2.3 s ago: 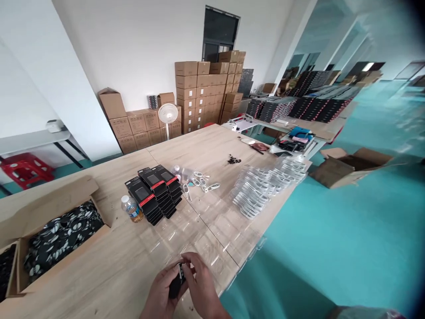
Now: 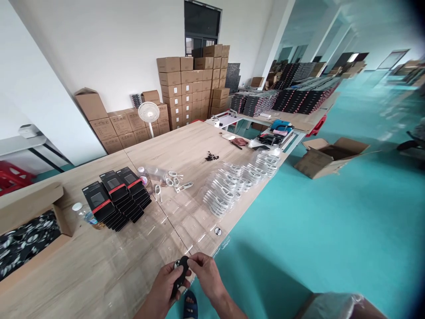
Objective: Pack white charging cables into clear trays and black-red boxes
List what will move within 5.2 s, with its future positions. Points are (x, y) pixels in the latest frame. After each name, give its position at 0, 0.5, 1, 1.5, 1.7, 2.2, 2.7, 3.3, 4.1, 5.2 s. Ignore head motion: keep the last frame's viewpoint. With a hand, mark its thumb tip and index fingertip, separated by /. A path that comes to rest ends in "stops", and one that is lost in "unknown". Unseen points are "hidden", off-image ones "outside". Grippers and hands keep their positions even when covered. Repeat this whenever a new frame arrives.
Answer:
bunch of round black discs: (179, 274) (173, 276) (170, 282) (165, 282) (163, 284) (163, 281) (153, 286) (163, 284) (151, 297) outside
round black disc with white label: hidden hidden (182, 263) (193, 251) (190, 251) (193, 254) (192, 249) (175, 271) (194, 254) (194, 254)
round black disc with white label: hidden hidden hidden hidden hidden hidden hidden hidden (159, 280) (178, 267)
left hand: (186, 262)/(188, 267) (179, 265)/(178, 270) (176, 264)/(179, 268) (171, 265)/(173, 270) (167, 265)/(171, 271) (168, 267)/(170, 272) (158, 269)/(160, 275) (170, 267)/(172, 272) (153, 275)/(161, 284) outside
right hand: (189, 259)/(187, 266) (210, 246)/(209, 249) (182, 260)/(182, 270) (192, 253)/(191, 260) (200, 257)/(192, 255) (195, 257)/(191, 254) (192, 252)/(190, 251) (175, 265)/(174, 270) (157, 283)/(158, 283) (115, 308)/(113, 317)

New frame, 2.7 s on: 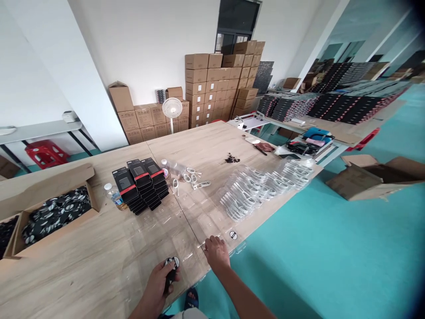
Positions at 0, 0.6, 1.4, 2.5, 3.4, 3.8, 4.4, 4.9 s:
bunch of round black discs: (171, 273) (180, 274) (169, 282) (114, 305) (92, 308) (91, 293) (96, 265) (100, 268)
round black disc with white label: (204, 247) (187, 264) (207, 253) stops
round black disc with white label: hidden hidden (172, 269) (190, 261) stops
round black disc with white label: hidden hidden hidden (144, 286) hidden hidden (160, 294) (160, 294)
round black disc with white label: hidden hidden hidden hidden hidden (120, 279) (135, 240) (136, 240)
left hand: (177, 258)/(177, 264) (189, 259)/(188, 265) (171, 262)/(178, 273) (123, 293)/(126, 300) (100, 300)/(103, 302) (98, 278)/(103, 286) (99, 254)/(102, 263) (106, 262)/(110, 256)
right hand: (207, 250)/(205, 249) (191, 258)/(190, 263) (174, 271)/(174, 271) (135, 283)/(132, 290) (125, 292)/(122, 299) (110, 277)/(106, 282) (122, 245)/(121, 246) (138, 231)/(140, 234)

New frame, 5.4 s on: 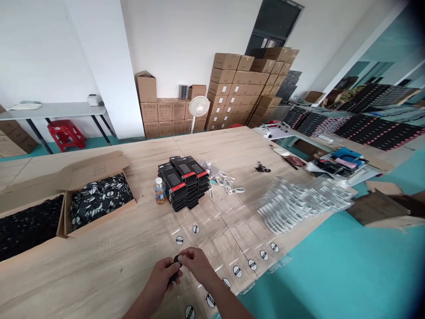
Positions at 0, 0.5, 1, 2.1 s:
bunch of round black discs: (174, 270) (172, 275) (178, 267) (198, 274)
round black disc with white label: (178, 259) (214, 230) stops
left hand: (182, 261)/(178, 267) (179, 276)/(178, 267) (184, 265)/(179, 273) (205, 266)/(202, 263)
right hand: (180, 255)/(179, 258) (211, 229)/(213, 232) (196, 246)/(195, 255) (220, 250)/(215, 252)

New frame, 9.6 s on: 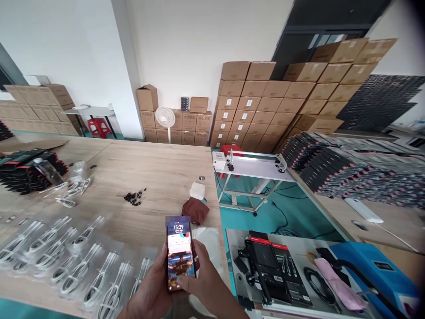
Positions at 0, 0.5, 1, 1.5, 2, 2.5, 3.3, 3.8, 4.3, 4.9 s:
black smartphone: (179, 253) (179, 259) (179, 262) (179, 260) stops
left hand: (171, 244)/(188, 250) (174, 256)/(184, 247) (175, 263)/(182, 244) (176, 256)/(184, 249) (178, 258)/(186, 252) (177, 254)/(186, 252) (172, 245)/(184, 245) stops
right hand: (181, 278)/(185, 239) (187, 250)/(180, 253) (185, 261)/(180, 250) (186, 256)/(181, 249) (192, 251)/(187, 241) (185, 263)/(186, 237) (188, 284)/(188, 242) (197, 261)/(200, 236) (186, 289)/(191, 241) (201, 265)/(198, 243)

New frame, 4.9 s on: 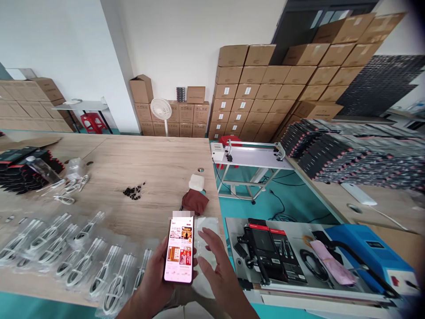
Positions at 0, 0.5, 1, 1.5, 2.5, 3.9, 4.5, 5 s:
right hand: (201, 254)/(199, 233) (193, 258)/(185, 241) (199, 255)/(193, 237) (195, 261)/(189, 244) (199, 254)/(193, 236) (194, 264)/(184, 254) (201, 253)/(196, 236) (200, 256)/(194, 241)

